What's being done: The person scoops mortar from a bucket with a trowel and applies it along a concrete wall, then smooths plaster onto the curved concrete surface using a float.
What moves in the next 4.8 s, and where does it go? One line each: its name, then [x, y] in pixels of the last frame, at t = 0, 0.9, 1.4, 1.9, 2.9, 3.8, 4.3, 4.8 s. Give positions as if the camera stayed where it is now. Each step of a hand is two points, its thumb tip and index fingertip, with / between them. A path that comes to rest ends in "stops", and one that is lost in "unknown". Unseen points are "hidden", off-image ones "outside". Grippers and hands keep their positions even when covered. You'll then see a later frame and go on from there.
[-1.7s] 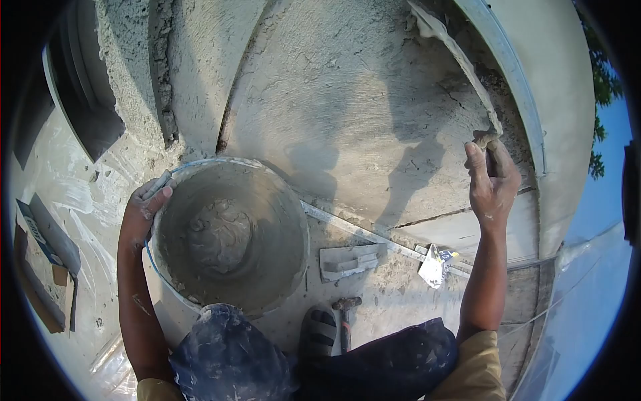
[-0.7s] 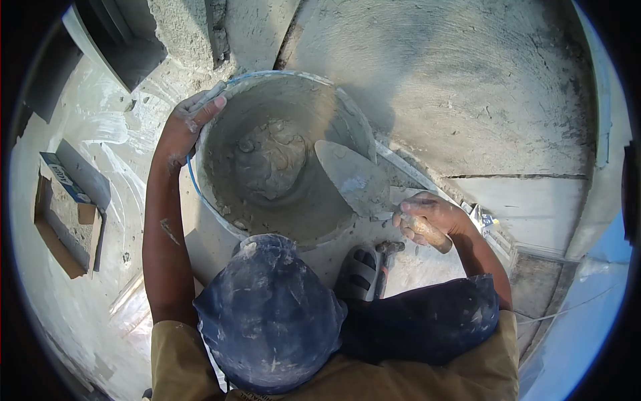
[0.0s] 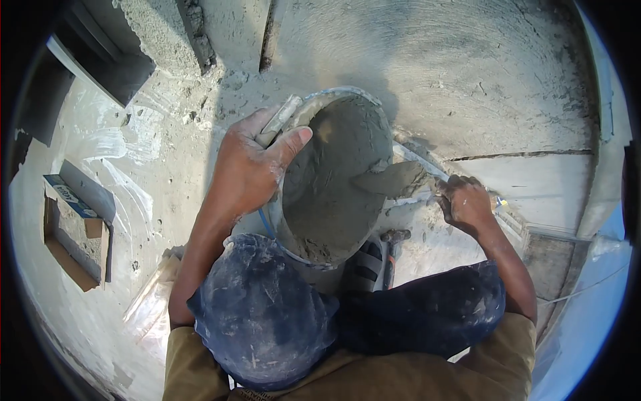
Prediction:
mortar bucket with blue handle: [325, 178] [273, 155] [268, 153] [267, 153] [352, 184] [274, 148] [269, 149] [268, 146]
pointed trowel with wooden handle: [406, 180] hidden outside hidden [376, 142] hidden hidden hidden
left hand: [309, 131]/[289, 111] [200, 110]/[204, 105] [198, 109]/[207, 106] [198, 111]/[206, 108] [364, 129]/[349, 116] [204, 102]/[213, 99] stops
right hand: [439, 201]/[437, 185] [563, 51]/[564, 48] [544, 65]/[553, 56] [559, 42]/[559, 53] [394, 175]/[398, 165] [567, 51]/[567, 58] [541, 13]/[545, 19] outside/[518, 0]

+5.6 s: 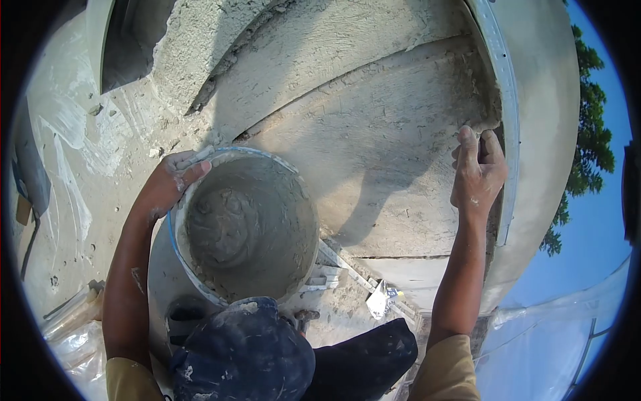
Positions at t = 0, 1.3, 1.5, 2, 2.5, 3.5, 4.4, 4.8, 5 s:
mortar bucket with blue handle: [246, 227] [337, 266] [343, 264] [306, 252] [305, 253] [340, 261] [264, 242] stops
pointed trowel with wooden handle: [488, 90] [316, 241] [326, 254] [484, 208] [478, 255] [316, 283] [481, 226] [481, 207] [490, 202]
left hand: [209, 165]/[197, 161] [351, 237]/[334, 222] [351, 221]/[335, 208] [289, 209]/[274, 196] [293, 204]/[281, 190] [340, 225]/[329, 214] [227, 191]/[217, 177] stops
right hand: [465, 132]/[465, 142] [325, 263]/[329, 260] [340, 276]/[344, 271] [469, 242]/[468, 239] [449, 274]/[450, 270] [333, 296]/[330, 288] [465, 256]/[467, 252] [468, 242]/[468, 240] [473, 239]/[473, 237]

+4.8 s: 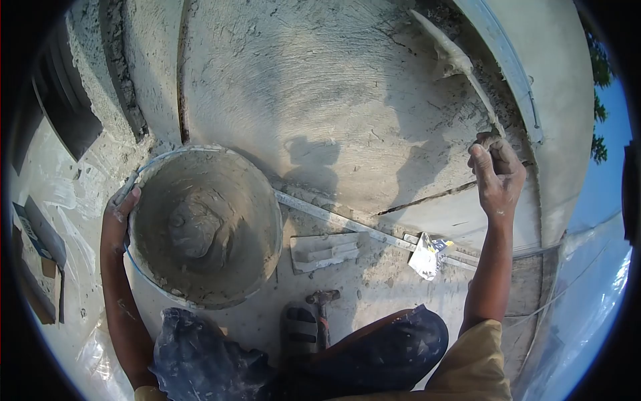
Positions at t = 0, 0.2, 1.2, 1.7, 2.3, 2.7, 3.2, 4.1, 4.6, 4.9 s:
mortar bucket with blue handle: [204, 227] [205, 227] [200, 231] [242, 253] [217, 226] [212, 226] stops
pointed trowel with wooden handle: [471, 80] [480, 65] [370, 234] [320, 246] [472, 144] [522, 132] [513, 116] [492, 88] [486, 66] [508, 106]
left hand: [136, 189]/[139, 177] [136, 189]/[140, 178] [143, 192]/[145, 183] [240, 245]/[234, 221] [151, 188]/[153, 185] [143, 193]/[147, 186] stops
right hand: [475, 144]/[477, 142] [481, 135]/[483, 135] [395, 254]/[402, 257] [348, 262]/[348, 250] [459, 192]/[468, 180] [504, 175]/[507, 177] [495, 156]/[501, 165] [480, 137]/[490, 133] [472, 122]/[484, 121] [477, 153]/[486, 139]

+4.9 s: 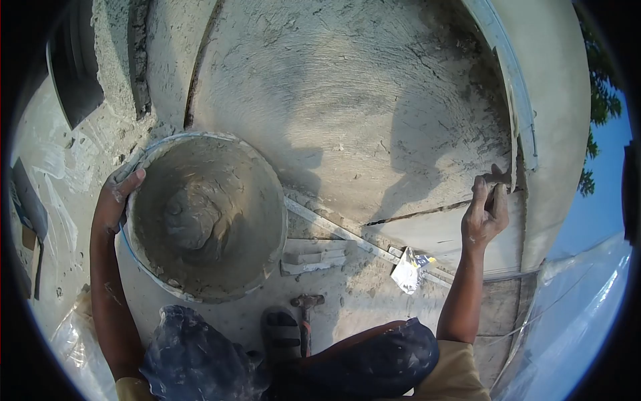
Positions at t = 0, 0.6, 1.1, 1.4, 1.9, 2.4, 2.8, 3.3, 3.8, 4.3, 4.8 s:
mortar bucket with blue handle: [206, 217] [202, 217] [200, 218] [198, 217] [196, 217] [194, 217] [190, 216] [190, 218] [251, 241] [256, 224] [276, 223]
pointed trowel with wooden handle: [512, 135] [534, 116] [481, 31] [512, 70] [527, 44] outside outside [327, 134] [287, 193] [373, 195] [516, 171]
left hand: [140, 171]/[147, 162] [140, 172]/[147, 165] [139, 171]/[147, 165] [139, 170]/[147, 166] [138, 173]/[147, 166] [139, 171]/[147, 162] [138, 171]/[146, 164] [141, 171]/[147, 165] [239, 206]/[233, 190] [231, 172]/[227, 162] [258, 166]/[248, 157]
right hand: [479, 174]/[488, 163] [490, 162]/[496, 149] [477, 92]/[477, 104] [479, 138]/[486, 125] [475, 117]/[483, 107] [436, 52]/[444, 59] [426, 45]/[436, 53] [362, 190]/[374, 177] [298, 220]/[299, 199] [372, 241]/[379, 230] [496, 211]/[497, 205]

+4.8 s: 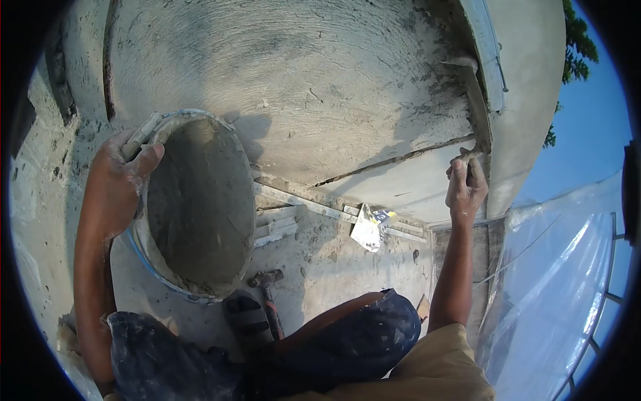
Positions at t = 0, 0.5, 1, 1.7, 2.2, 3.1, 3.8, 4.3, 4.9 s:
mortar bucket with blue handle: [192, 206] [197, 204] [193, 203] [195, 203] [194, 205] [188, 206] [173, 208] [156, 209] [143, 212]
pointed trowel with wooden handle: [478, 115] [476, 139] [484, 137] [432, 106] [492, 122] [486, 94] [471, 70] [306, 103] [322, 186]
left hand: [158, 143]/[153, 134] [173, 141]/[166, 132] [162, 139]/[153, 126] [165, 139]/[143, 125] [160, 138]/[137, 125] [147, 143]/[144, 128] [110, 157]/[111, 140] [91, 162]/[89, 149] [73, 173]/[80, 165]
right hand: [458, 160]/[459, 153] [458, 178]/[460, 173] [461, 174]/[461, 173] [430, 154]/[434, 156] [473, 158]/[472, 162] [468, 139]/[470, 141] [459, 119]/[464, 122] [327, 177]/[313, 185] [346, 218]/[354, 225]

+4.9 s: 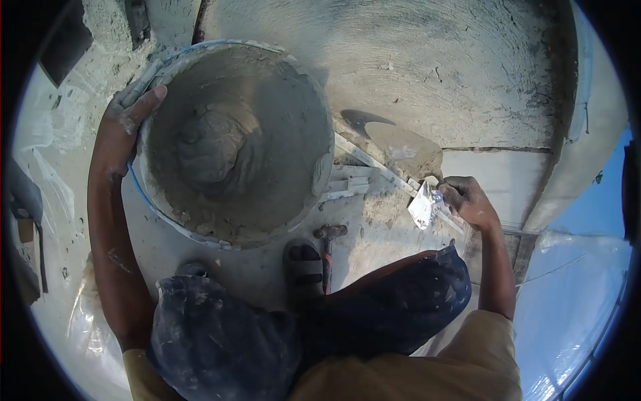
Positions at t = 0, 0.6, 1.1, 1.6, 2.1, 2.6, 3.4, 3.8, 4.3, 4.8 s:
mortar bucket with blue handle: [232, 144] [306, 178] [288, 155] [286, 154] [277, 152] [262, 147] [237, 147] [237, 147] [237, 147] [230, 150]
pointed trowel with wooden handle: [413, 155] [360, 157] [551, 138] [547, 129] [573, 116] [564, 64] [264, 161] stops
rectangular plastering float: [347, 182] [347, 182] [347, 182] [347, 182] [347, 182] [347, 182] [347, 182] [347, 182] [397, 197] [453, 168]
left hand: [162, 87]/[165, 83] [325, 146]/[309, 124] [284, 92]/[246, 72] [270, 89]/[241, 69] [245, 88]/[229, 74] [208, 90]/[197, 78] unknown
right hand: [440, 190]/[441, 199] [393, 190]/[401, 181] [531, 172]/[532, 171] [534, 164]/[533, 170] [550, 148]/[551, 145] [552, 106]/[552, 112] [414, 166]/[412, 157] [351, 193]/[349, 187] [399, 218]/[405, 208] [444, 222]/[444, 212]

